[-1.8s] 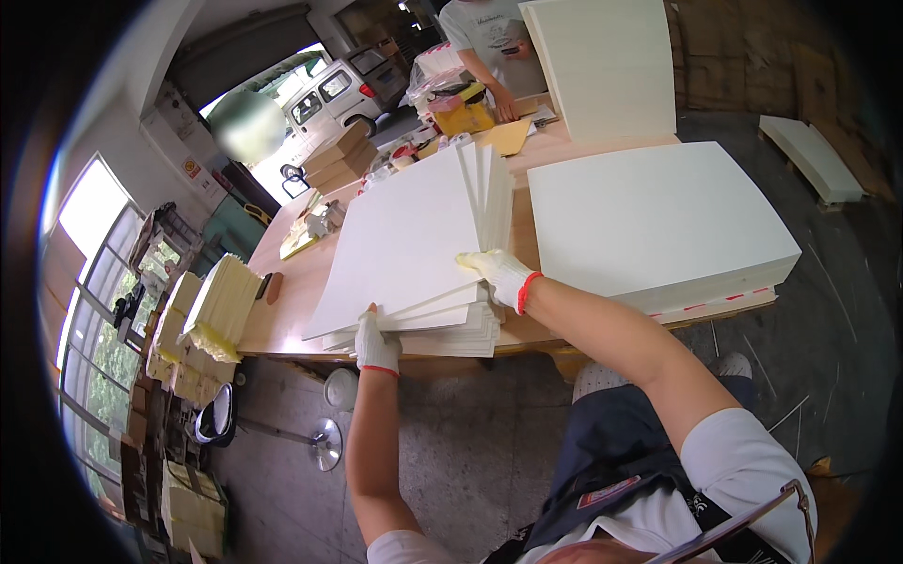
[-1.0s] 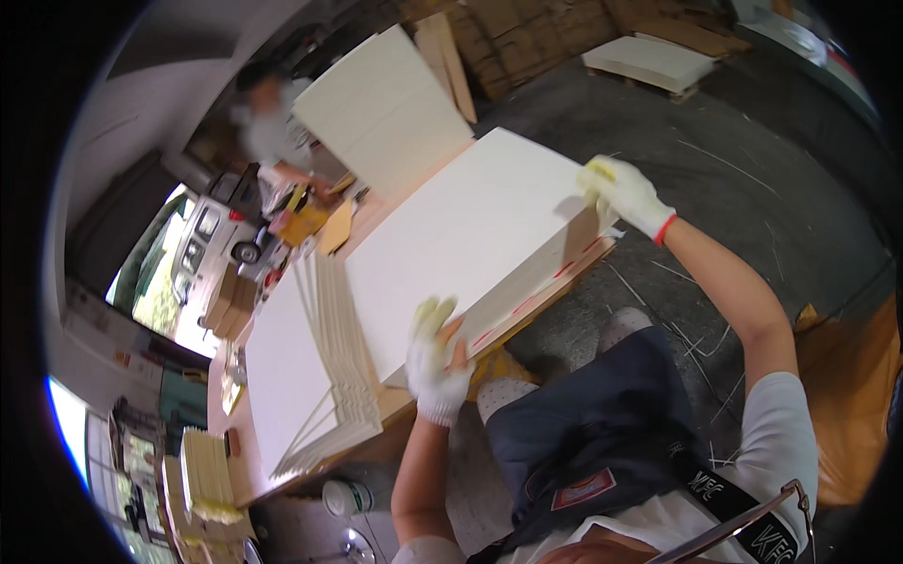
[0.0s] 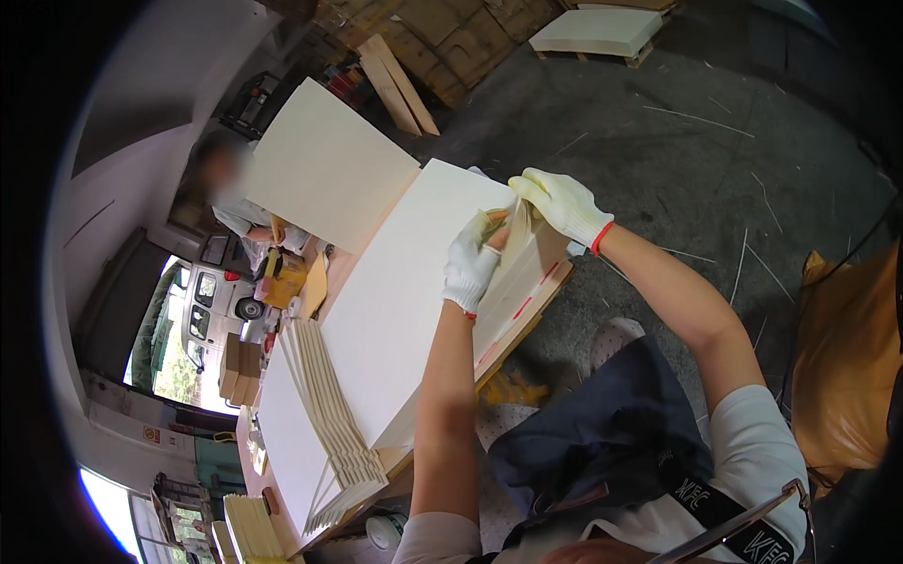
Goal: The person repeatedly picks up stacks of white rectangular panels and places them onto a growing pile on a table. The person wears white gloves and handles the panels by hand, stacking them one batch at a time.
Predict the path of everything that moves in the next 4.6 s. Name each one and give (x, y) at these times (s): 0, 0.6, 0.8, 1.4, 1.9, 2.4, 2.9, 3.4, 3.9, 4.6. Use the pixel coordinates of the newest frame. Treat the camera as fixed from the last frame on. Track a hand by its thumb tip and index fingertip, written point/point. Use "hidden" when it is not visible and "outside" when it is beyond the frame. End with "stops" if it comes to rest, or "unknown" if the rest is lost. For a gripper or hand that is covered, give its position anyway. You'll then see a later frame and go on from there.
right hand: (515, 183)/(526, 194) (515, 187)/(526, 194) (517, 186)/(527, 193) (518, 187)/(530, 194) (516, 189)/(528, 194) (518, 188)/(530, 193) (530, 218)/(549, 204) (514, 199)/(527, 197) (520, 185)/(525, 194) (521, 189)/(527, 193)

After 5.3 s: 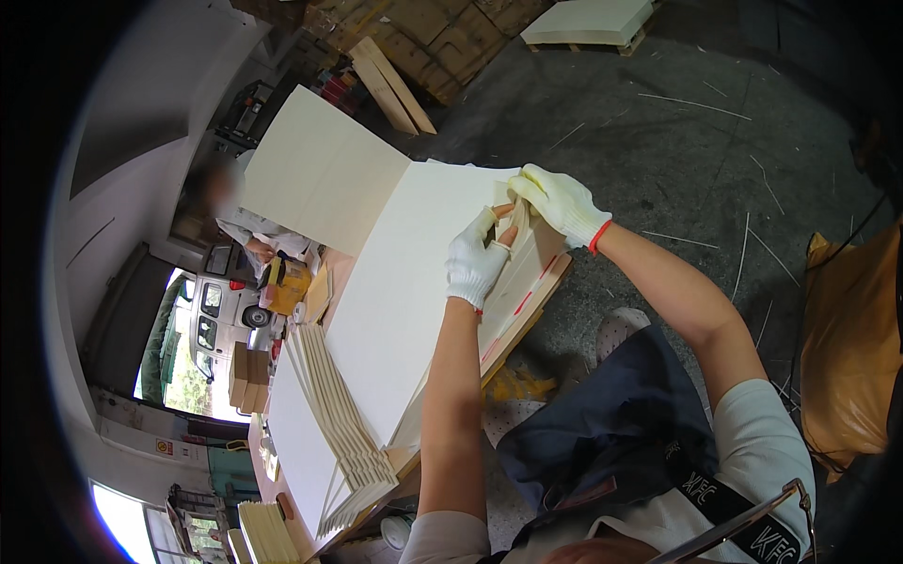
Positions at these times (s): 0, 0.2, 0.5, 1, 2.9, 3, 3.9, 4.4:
right hand: (516, 184)/(523, 187) (514, 185)/(523, 188) (515, 185)/(525, 187) (527, 178)/(546, 180) (518, 182)/(515, 184) (518, 183)/(515, 184) (517, 186)/(519, 184) (519, 185)/(523, 186)

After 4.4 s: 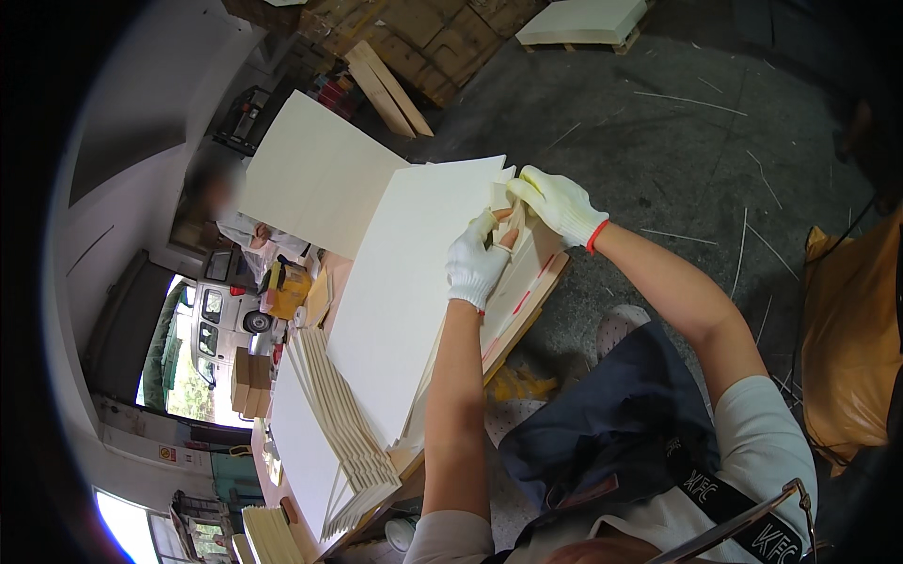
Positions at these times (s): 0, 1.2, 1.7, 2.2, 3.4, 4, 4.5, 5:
batch of white panels: (404, 283) (433, 321) (455, 359) (225, 460) (302, 436) stops
left hand: (512, 237)/(504, 213) (440, 432)/(450, 407) (417, 449)/(415, 430) (270, 544)/(261, 530) (332, 529)/(331, 530) (475, 253)/(473, 237) (495, 236)/(499, 221) (509, 239)/(500, 217)
right hand: (515, 186)/(519, 186) (501, 303)/(494, 304) (601, 335)/(582, 315) (267, 463)/(267, 456) (407, 457)/(409, 468) (523, 201)/(555, 191) (489, 189)/(514, 200) (509, 183)/(521, 195)

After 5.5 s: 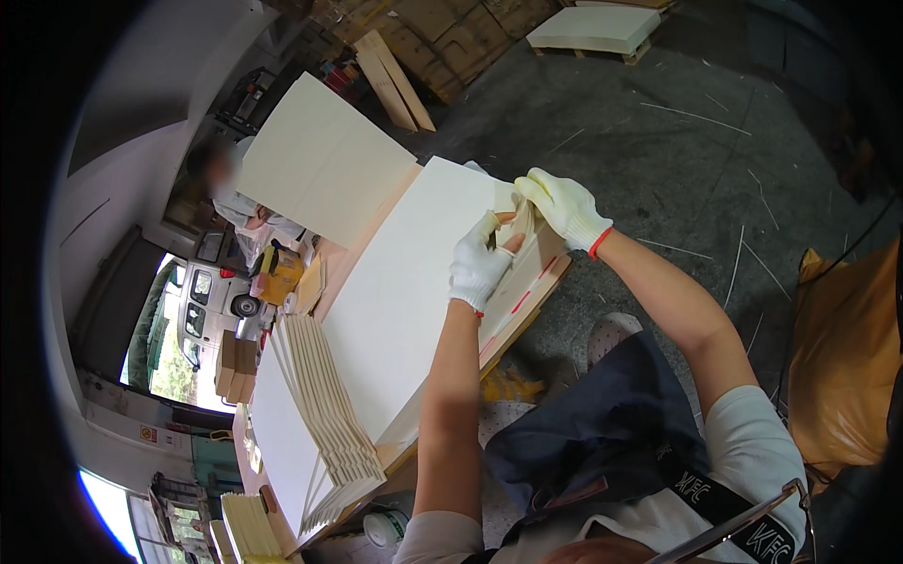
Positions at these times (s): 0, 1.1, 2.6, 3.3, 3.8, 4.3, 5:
left hand: (511, 236)/(508, 219) (501, 229)/(503, 213) (505, 220)/(498, 201) (512, 235)/(506, 212) stops
right hand: (521, 183)/(531, 192) (521, 185)/(535, 193) (519, 212)/(530, 195) (522, 184)/(522, 186) stops

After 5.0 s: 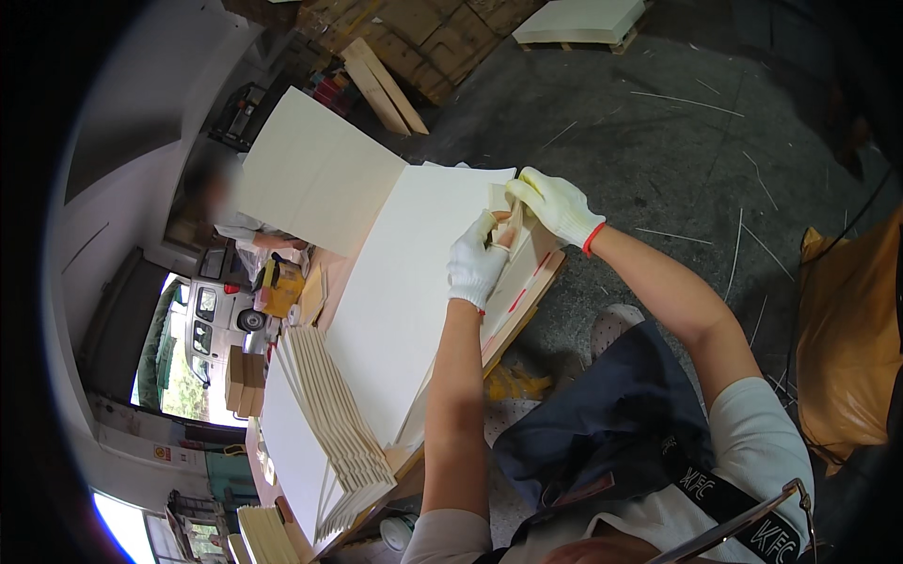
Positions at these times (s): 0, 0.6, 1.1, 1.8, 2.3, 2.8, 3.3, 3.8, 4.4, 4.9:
right hand: (513, 187)/(522, 189) (516, 184)/(527, 187) (526, 215)/(545, 203) (505, 184)/(507, 190) (514, 186)/(511, 188) (512, 189)/(511, 186) unknown

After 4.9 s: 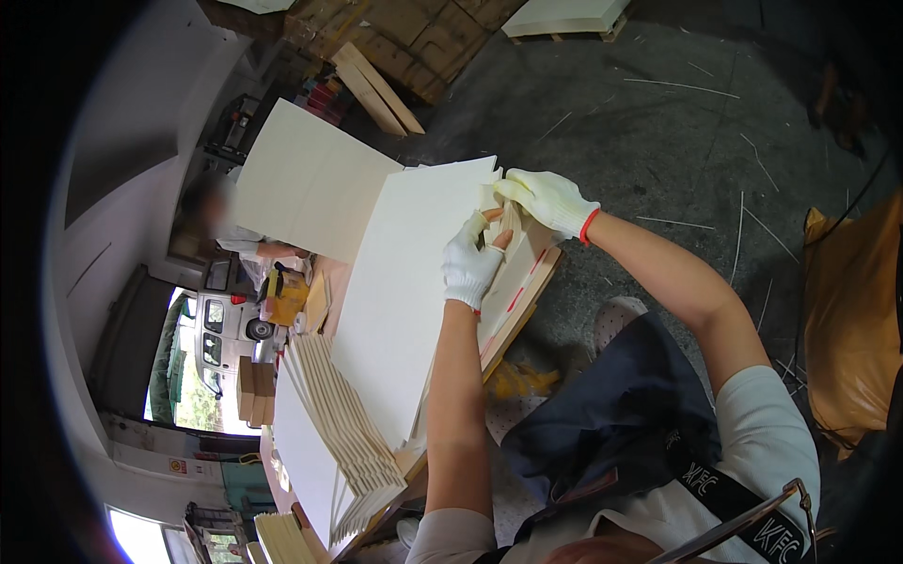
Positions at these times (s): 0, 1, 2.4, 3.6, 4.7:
batch of white panels: (402, 288) (419, 300) (248, 452) (306, 438) (306, 438)
left hand: (504, 236)/(495, 213) (463, 395)/(454, 383) (285, 520)/(279, 512) (419, 443)/(385, 422) (408, 195)/(406, 199)
right hand: (502, 188)/(507, 192) (426, 317)/(426, 316) (285, 462)/(289, 448) (573, 207)/(567, 176) (556, 226)/(560, 200)

